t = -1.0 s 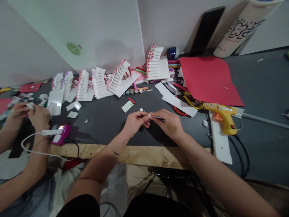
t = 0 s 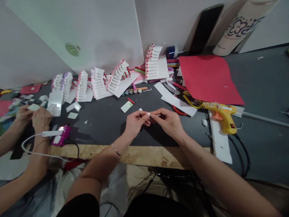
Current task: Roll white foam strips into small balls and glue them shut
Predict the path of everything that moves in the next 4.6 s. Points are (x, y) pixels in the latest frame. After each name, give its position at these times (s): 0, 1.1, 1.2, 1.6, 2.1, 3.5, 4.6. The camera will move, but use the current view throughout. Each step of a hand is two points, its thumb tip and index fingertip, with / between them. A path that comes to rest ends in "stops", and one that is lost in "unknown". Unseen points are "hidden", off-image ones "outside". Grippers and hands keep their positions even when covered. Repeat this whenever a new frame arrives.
small rolled white foam ball: (149, 114) (149, 114) (149, 114) (150, 113) (150, 115) (150, 119) (151, 120)
left hand: (150, 115)/(149, 115) (149, 116)/(148, 116) (150, 116)/(149, 115) (150, 115)/(149, 115) (151, 117)/(150, 118) (150, 119)/(151, 119) (152, 121)/(153, 121)
right hand: (151, 117)/(150, 116) (150, 117)/(150, 117) (150, 117)/(151, 117) (151, 116)/(152, 117) (151, 117)/(149, 118) (150, 120)/(150, 120) (150, 120)/(153, 122)

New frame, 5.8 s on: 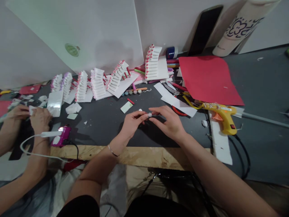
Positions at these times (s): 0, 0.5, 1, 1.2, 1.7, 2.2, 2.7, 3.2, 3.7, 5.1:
small rolled white foam ball: (149, 115) (150, 114) (149, 115) (149, 115) (149, 116) (147, 115) (148, 114) (143, 112) (145, 114) (150, 117)
yellow hot glue gun: (223, 115) (223, 115) (223, 115) (223, 115) (223, 115) (223, 115) (223, 115) (223, 115) hidden (178, 133)
left hand: (149, 116)/(147, 115) (150, 116)/(149, 116) (149, 116)/(149, 112) (150, 118)/(149, 111) (149, 118)/(152, 113) (149, 117)/(149, 113) (149, 116)/(149, 113) (143, 111)/(145, 111) (144, 112)/(147, 114) (150, 119)/(153, 118)
right hand: (151, 119)/(147, 111) (152, 116)/(150, 118) (153, 115)/(152, 117) (153, 115)/(152, 117) (152, 116)/(151, 119) (151, 116)/(149, 118) (151, 115)/(149, 117) (212, 121)/(228, 124) unknown

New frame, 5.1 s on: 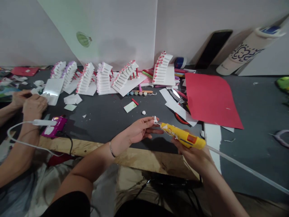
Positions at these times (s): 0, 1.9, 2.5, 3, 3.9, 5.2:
yellow hot glue gun: (185, 139) hidden (193, 123) stops

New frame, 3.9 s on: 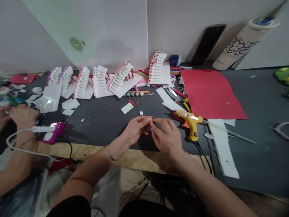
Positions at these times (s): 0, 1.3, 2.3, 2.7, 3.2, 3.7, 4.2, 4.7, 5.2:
small rolled white foam ball: (150, 120) (152, 122) (137, 113) (139, 115) stops
left hand: (152, 120)/(151, 121) (151, 125)/(151, 119) (137, 114)/(137, 112) (135, 115)/(138, 109) (155, 131)/(156, 128) (126, 108)/(127, 116) (150, 123)/(151, 118) (148, 121)/(145, 126) (154, 129)/(145, 130)
right hand: (153, 127)/(148, 124) (154, 124)/(154, 124) (153, 126)/(156, 132) (151, 130)/(149, 133) (155, 126)/(156, 136) (165, 120)/(165, 126) (158, 121)/(151, 121) (153, 129)/(155, 134) (161, 125)/(164, 132)

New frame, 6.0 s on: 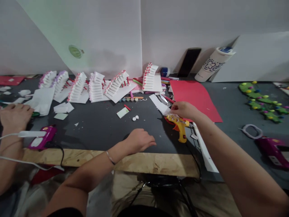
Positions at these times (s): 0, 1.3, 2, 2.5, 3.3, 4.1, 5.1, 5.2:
small rolled white foam ball: (134, 119) (135, 119) (146, 122) (147, 124) (148, 126) (146, 123) (134, 118) (133, 118)
left hand: (156, 143)/(151, 143) (135, 119)/(135, 121) (146, 122)/(144, 124) (147, 124)/(146, 126) (148, 128)/(150, 125) (147, 126)/(149, 122) (134, 120)/(135, 117) (134, 118)/(134, 115)
right hand: (171, 112)/(173, 113) (174, 110)/(175, 106) (147, 125)/(146, 123) (148, 126)/(148, 126) (147, 126)/(147, 128) (148, 125)/(147, 127) stops

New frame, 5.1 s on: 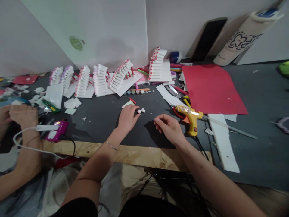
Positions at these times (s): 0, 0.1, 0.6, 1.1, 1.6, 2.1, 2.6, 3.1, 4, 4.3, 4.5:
yellow hot glue gun: (190, 116) (190, 116) (190, 116) (190, 116) (190, 116) (190, 116) (190, 116) (185, 115) (225, 98) (226, 101) (232, 102)
white foam strip: (173, 100) (173, 100) (173, 100) (173, 100) (173, 101) (181, 82) (160, 129) (161, 123) (163, 116) stops
left hand: (139, 113)/(140, 110) (139, 112)/(139, 108) (153, 121)/(148, 123) (153, 123)/(151, 126) (159, 132)/(156, 133) (160, 132)/(154, 134) (147, 116)/(146, 122) (151, 119)/(149, 120) (151, 118)/(152, 118) stops
right hand: (155, 118)/(156, 123) (155, 117)/(154, 121) (153, 122)/(153, 128) (164, 113)/(169, 118) (176, 99)/(181, 102) (183, 85)/(185, 86) (159, 127)/(160, 122) (177, 122)/(182, 118) (222, 106)/(232, 97) (216, 106)/(229, 94) (184, 112)/(185, 103)

